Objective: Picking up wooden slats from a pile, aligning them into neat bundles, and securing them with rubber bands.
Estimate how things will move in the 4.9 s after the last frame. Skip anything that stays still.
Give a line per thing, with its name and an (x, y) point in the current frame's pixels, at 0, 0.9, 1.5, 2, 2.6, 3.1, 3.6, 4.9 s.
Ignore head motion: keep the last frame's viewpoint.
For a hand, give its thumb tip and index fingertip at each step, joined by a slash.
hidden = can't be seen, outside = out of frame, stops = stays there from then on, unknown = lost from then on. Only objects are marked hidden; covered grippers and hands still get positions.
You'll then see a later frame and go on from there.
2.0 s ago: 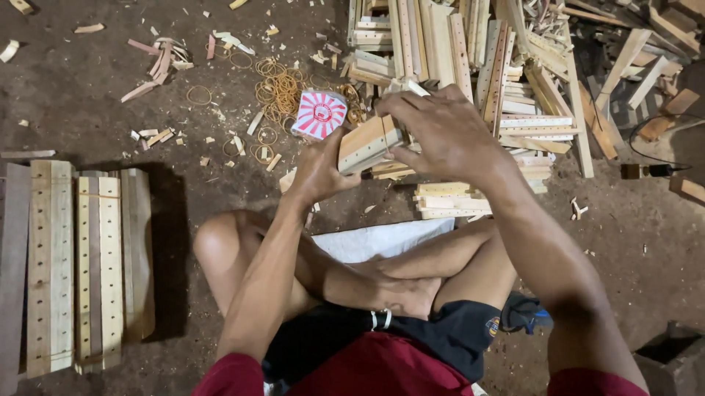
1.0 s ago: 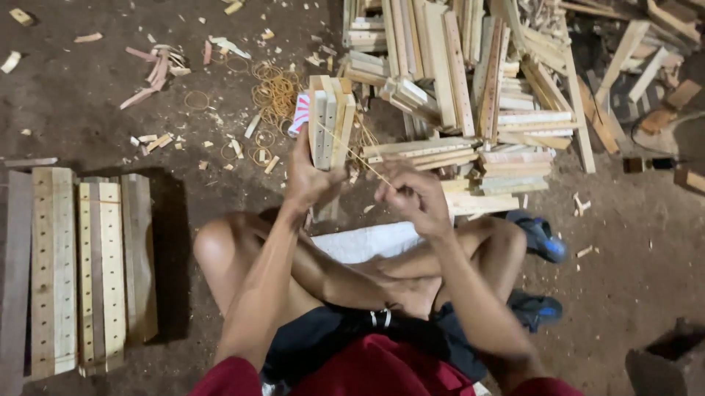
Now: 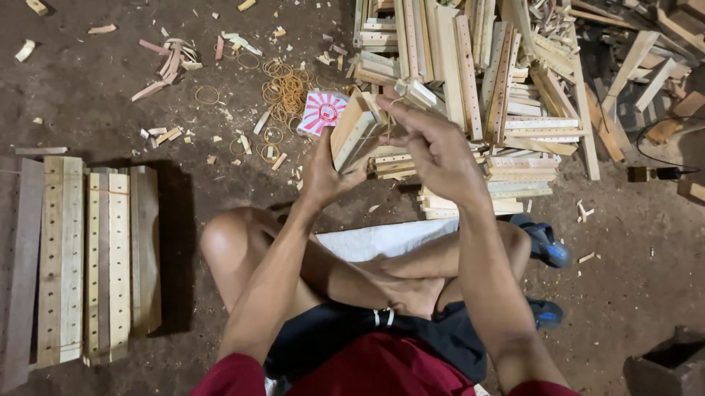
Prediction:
bundle of drilled wooden slats: (350, 137) (346, 151) (350, 152) (349, 160) (353, 162) (353, 161) (359, 155) (344, 138)
tan rubber band: (382, 119) (384, 122) (391, 123) (394, 129) (398, 133) (396, 131) (395, 129) (350, 137)
left hand: (369, 162)/(345, 130) (362, 163)/(343, 141) (361, 169)/(344, 145) (362, 173)/(345, 146) (365, 177)/(348, 150) (356, 174)/(351, 149) (367, 175)/(349, 143) (369, 168)/(344, 139)
right hand: (410, 138)/(378, 101) (376, 134)/(379, 94) (381, 138)/(392, 93) (383, 137)/(404, 91) (390, 137)/(410, 82) (395, 139)/(405, 91) (401, 158)/(405, 113) (356, 148)/(363, 148)

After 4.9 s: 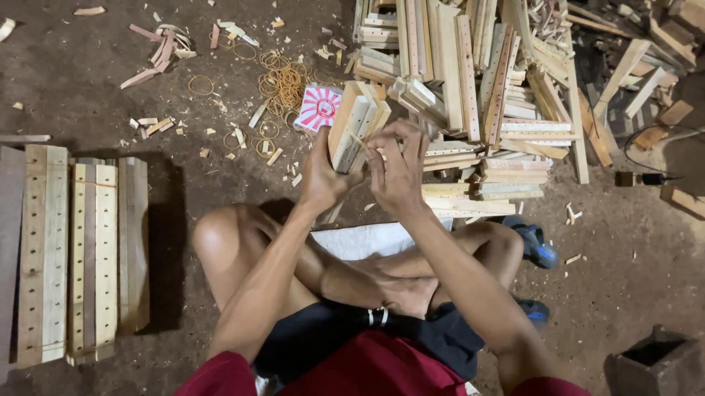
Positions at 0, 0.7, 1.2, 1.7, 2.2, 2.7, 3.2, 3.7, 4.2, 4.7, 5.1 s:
bundle of drilled wooden slats: (351, 137) (344, 163) (335, 172) (323, 166) (290, 132) (322, 154) (441, 208) (416, 247) (422, 250) (418, 248) (415, 248)
tan rubber band: (359, 137) (345, 133) (334, 132) (316, 120) (257, 93) (254, 119) hidden hidden hidden hidden hidden
left hand: (375, 169)/(351, 139) (367, 206)/(362, 153) (334, 192)/(351, 173) (324, 180)/(344, 163) (304, 126)/(289, 124) (279, 129)/(306, 118) (407, 249)/(387, 229) (406, 269)/(404, 227) (407, 271)/(403, 234) (414, 273)/(405, 228) (417, 271)/(408, 229)
right hand: (366, 150)/(372, 149) (374, 134)/(383, 103) (357, 128)/(356, 107) (362, 136)/(369, 110) (329, 212)/(345, 172) (362, 202)/(402, 155) (428, 225)/(465, 184) (412, 277)/(417, 223) (431, 295)/(426, 229) (418, 281)/(420, 228) (412, 276)/(417, 232)

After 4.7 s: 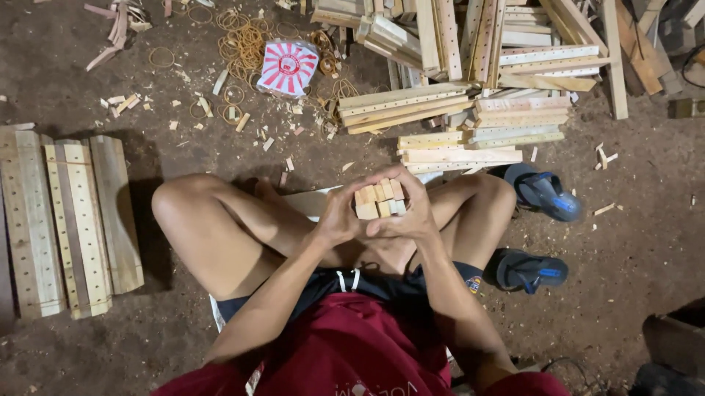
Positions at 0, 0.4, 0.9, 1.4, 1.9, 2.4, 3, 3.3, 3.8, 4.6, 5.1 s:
bundle of drilled wooden slats: (379, 200) (375, 200) (379, 206) (383, 190) (382, 205) (387, 204) (377, 202) (380, 202) (368, 198) (310, 151) (168, 90)
left hand: (385, 228)/(374, 181) (386, 225)/(377, 182) (391, 229)/(375, 199) (391, 220)/(377, 183) (393, 232)/(387, 183) (389, 226)/(384, 179) (392, 220)/(378, 184) (389, 217)/(376, 182) (402, 227)/(389, 190) (339, 169)/(308, 133) (220, 101)/(191, 79)
right hand: (366, 234)/(372, 178) (359, 229)/(366, 182) (367, 231)/(372, 183) (377, 224)/(385, 174) (360, 242)/(365, 187) (363, 227)/(380, 178) (347, 211)/(367, 177) (348, 214)/(363, 183) (342, 190)/(342, 160) (340, 84)/(340, 78) (254, 51)/(249, 47)

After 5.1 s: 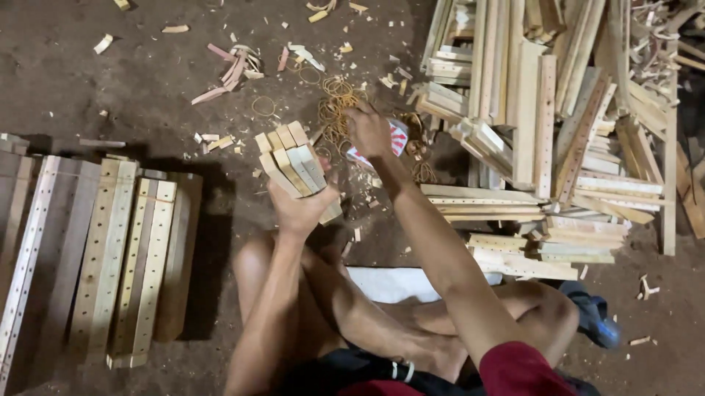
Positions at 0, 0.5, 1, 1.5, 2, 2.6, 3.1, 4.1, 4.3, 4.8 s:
bundle of drilled wooden slats: (295, 167) (293, 165) (357, 186) (401, 195) (396, 205) (398, 202) (407, 199) (396, 220) (403, 216) (403, 213)
tan rubber band: hidden (354, 112) (383, 167) (419, 187) (426, 194) (421, 189) (446, 198) (424, 207) (429, 202) (399, 182)
left hand: (337, 185)/(321, 164) (340, 187)/(313, 159) (383, 208)/(368, 176) (399, 218)/(387, 177) (401, 214)/(390, 178) (410, 215)/(395, 177) (403, 218)/(386, 181) (405, 216)/(400, 189) (406, 217)/(397, 186) (414, 228)/(410, 195)
right hand: (348, 122)/(343, 116) (340, 110)/(342, 105) (400, 169)/(399, 168) (438, 204)/(440, 180) (436, 217)/(439, 170) (492, 228)/(478, 188) (441, 203)/(460, 179) (425, 218)/(426, 191) (429, 223)/(442, 176) (425, 192)/(426, 182)

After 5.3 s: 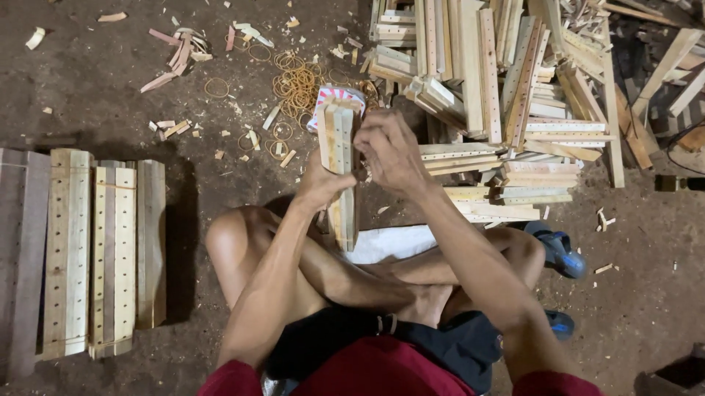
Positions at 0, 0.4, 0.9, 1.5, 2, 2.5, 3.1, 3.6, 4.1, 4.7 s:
bundle of drilled wooden slats: (339, 167) (341, 143) (338, 180) (86, 293) outside outside outside hidden hidden hidden
left hand: (360, 177)/(352, 159) (364, 178)/(352, 138) (321, 185)/(299, 143) (152, 292)/(73, 292) (10, 310)/outside outside (232, 285)/(219, 262) (395, 265)/(394, 246) (445, 280)/(446, 268) (431, 319)/(431, 315)
right hand: (360, 141)/(361, 142) (356, 159)/(389, 96) (419, 106)/(434, 74) (150, 144)/(149, 117) (95, 201)/(93, 162) (144, 210)/(143, 190) (291, 208)/(290, 191) (434, 223)/(433, 210) (513, 226)/(506, 218) (536, 208)/(535, 202)

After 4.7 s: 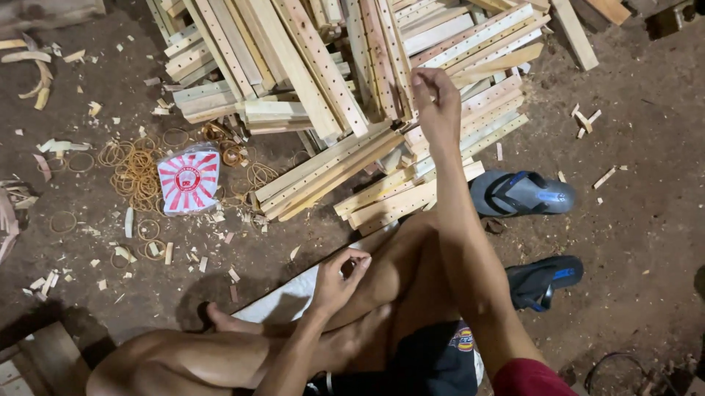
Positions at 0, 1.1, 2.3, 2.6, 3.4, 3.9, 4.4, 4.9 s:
small stack of pale wooden slats: (365, 61) (365, 61) (357, 28) (354, 44) (224, 239) (191, 273) (198, 259) (195, 256)
reddish drilled wooden slat: (383, 53) (382, 29) (366, 4) outside (375, 66) (375, 66) (377, 28) (372, 24)
left hand: (368, 264)/(368, 259) (370, 259)/(368, 250) (369, 255)/(367, 243) (367, 255)/(366, 239) (211, 218)/(217, 206) (205, 248)/(199, 255) (214, 241)/(204, 240) (215, 240)/(204, 240)
right hand: (414, 81)/(412, 74) (399, 69)/(405, 53) (378, 68)/(374, 29) (361, 78)/(364, 38) (294, 288)/(279, 245) (357, 142)/(356, 131) (392, 74)/(409, 52) (391, 82)/(407, 46)

